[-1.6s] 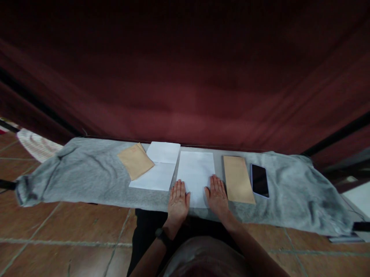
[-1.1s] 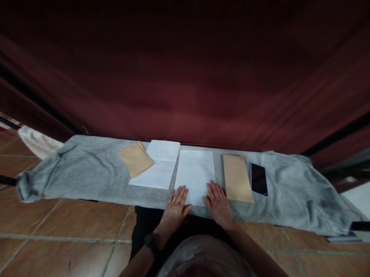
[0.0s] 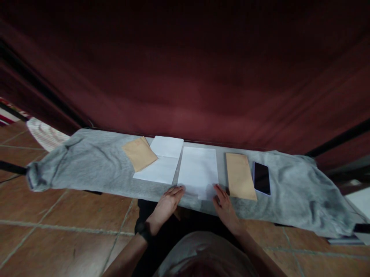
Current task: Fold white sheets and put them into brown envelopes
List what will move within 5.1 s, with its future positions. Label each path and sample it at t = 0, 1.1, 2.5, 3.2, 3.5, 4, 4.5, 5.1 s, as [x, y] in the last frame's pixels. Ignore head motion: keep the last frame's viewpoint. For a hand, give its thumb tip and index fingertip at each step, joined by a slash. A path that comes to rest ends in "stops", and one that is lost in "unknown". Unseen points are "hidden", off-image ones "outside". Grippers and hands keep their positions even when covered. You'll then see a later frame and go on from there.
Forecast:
left hand: [180, 197]/[186, 193] [180, 177]/[181, 178] [180, 179]/[179, 176] [180, 179]/[179, 175] [181, 180]/[184, 174] [200, 192]/[201, 179] [195, 187]/[193, 175] [199, 178]/[199, 167]
right hand: [215, 198]/[213, 187] [219, 183]/[216, 182] [218, 185]/[218, 174] [218, 185]/[216, 177] [217, 186]/[215, 178] [204, 184]/[204, 174] [202, 185]/[204, 174] [206, 185]/[209, 174]

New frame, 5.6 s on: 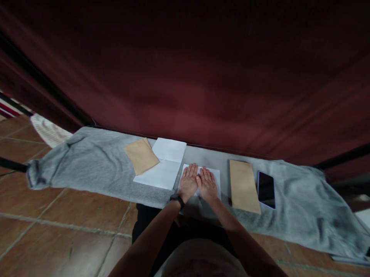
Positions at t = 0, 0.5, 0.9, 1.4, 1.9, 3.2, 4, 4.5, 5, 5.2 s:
left hand: [196, 178]/[198, 167] [192, 180]/[188, 169] [198, 195]/[199, 182] [200, 203]/[202, 188] [200, 202]/[199, 187] [197, 180]/[199, 170] [194, 181]/[189, 169] [191, 190]/[188, 178] [190, 194]/[188, 182] [188, 194]/[186, 182]
right hand: [199, 178]/[201, 169] [207, 181]/[215, 171] [211, 183]/[216, 173] [197, 199]/[200, 185] [200, 199]/[205, 185] [200, 179]/[201, 170] [207, 182]/[216, 172] [208, 192]/[211, 180] [200, 201]/[203, 188] [205, 202]/[210, 188]

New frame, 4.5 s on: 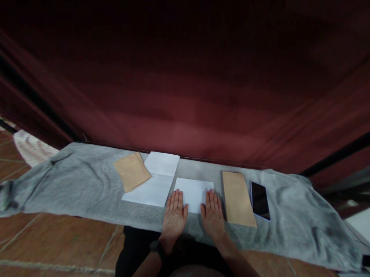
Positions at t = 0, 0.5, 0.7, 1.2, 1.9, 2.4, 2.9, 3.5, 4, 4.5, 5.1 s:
white paper sheet: [194, 195] [194, 195] [194, 195] [195, 195] [195, 194] [195, 194] [196, 193] [203, 182] [197, 195] stops
left hand: [185, 206]/[182, 192] [184, 210]/[182, 197] [182, 211]/[179, 198] [185, 207]/[184, 194] [178, 202]/[174, 192] [182, 202]/[180, 203] [183, 204]/[181, 203] [190, 200]/[189, 194] [179, 199]/[172, 184] [178, 197]/[183, 183] [193, 197]/[195, 186]
right hand: [202, 207]/[205, 194] [195, 218]/[197, 203] [199, 219]/[205, 202] [194, 223]/[193, 208] [198, 224]/[202, 206] [199, 220]/[199, 203] [206, 210]/[200, 195] [208, 193]/[203, 187] [212, 204]/[214, 202] [215, 215]/[215, 206] [196, 194]/[195, 185]

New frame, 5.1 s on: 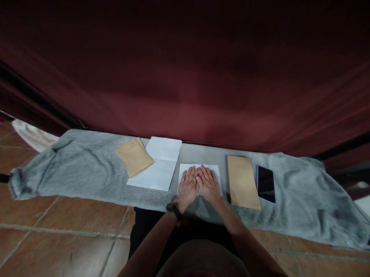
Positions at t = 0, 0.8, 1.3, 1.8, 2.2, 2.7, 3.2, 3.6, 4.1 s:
left hand: [196, 181]/[197, 171] [196, 180]/[190, 169] [201, 194]/[203, 182] [198, 196]/[196, 181] [192, 194]/[187, 180] [203, 191]/[203, 179] [197, 192]/[196, 178] [190, 191]/[185, 178] [196, 185]/[195, 173]
right hand: [199, 179]/[198, 170] [205, 179]/[214, 169] [209, 185]/[215, 174] [210, 192]/[216, 179] [210, 205]/[217, 190] [211, 207]/[216, 193] [200, 198]/[205, 184] [205, 198]/[215, 184] [204, 192]/[206, 179]

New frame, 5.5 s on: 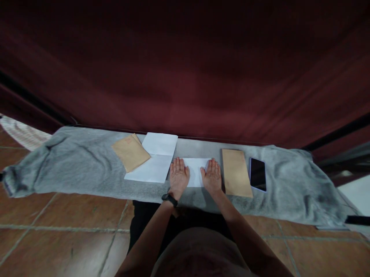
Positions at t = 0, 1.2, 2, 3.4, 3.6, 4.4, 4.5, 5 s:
left hand: [187, 169]/[182, 160] [189, 174]/[185, 163] [185, 181]/[182, 170] [194, 200]/[195, 185] [194, 200]/[194, 185] [183, 191]/[179, 177] [181, 188]/[178, 175] [182, 177]/[180, 177]
right hand: [203, 169]/[211, 160] [199, 171]/[206, 161] [203, 179]/[210, 168] [200, 199]/[206, 183] [201, 201]/[208, 184] [200, 194]/[201, 181] [195, 191]/[195, 179] [191, 190]/[195, 176]

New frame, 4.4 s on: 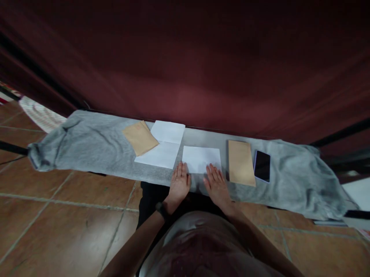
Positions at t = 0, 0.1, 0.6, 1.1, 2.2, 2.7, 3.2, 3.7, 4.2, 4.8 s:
white paper sheet: [201, 159] [201, 159] [201, 160] [199, 154] [196, 165] [195, 155] [200, 164] [197, 160] [197, 162] [198, 163]
left hand: [188, 176]/[185, 164] [187, 173]/[184, 162] [188, 164]/[186, 163] [185, 157]/[185, 152] [185, 168]/[182, 162] [188, 159]/[182, 152] [186, 164]/[189, 151] [197, 170]/[200, 158] [196, 173]/[191, 160] [194, 174]/[189, 162]
right hand: [205, 180]/[206, 168] [200, 177]/[200, 166] [195, 176]/[200, 164] [213, 160]/[207, 160] [210, 169]/[209, 161] [203, 164]/[199, 158] unknown

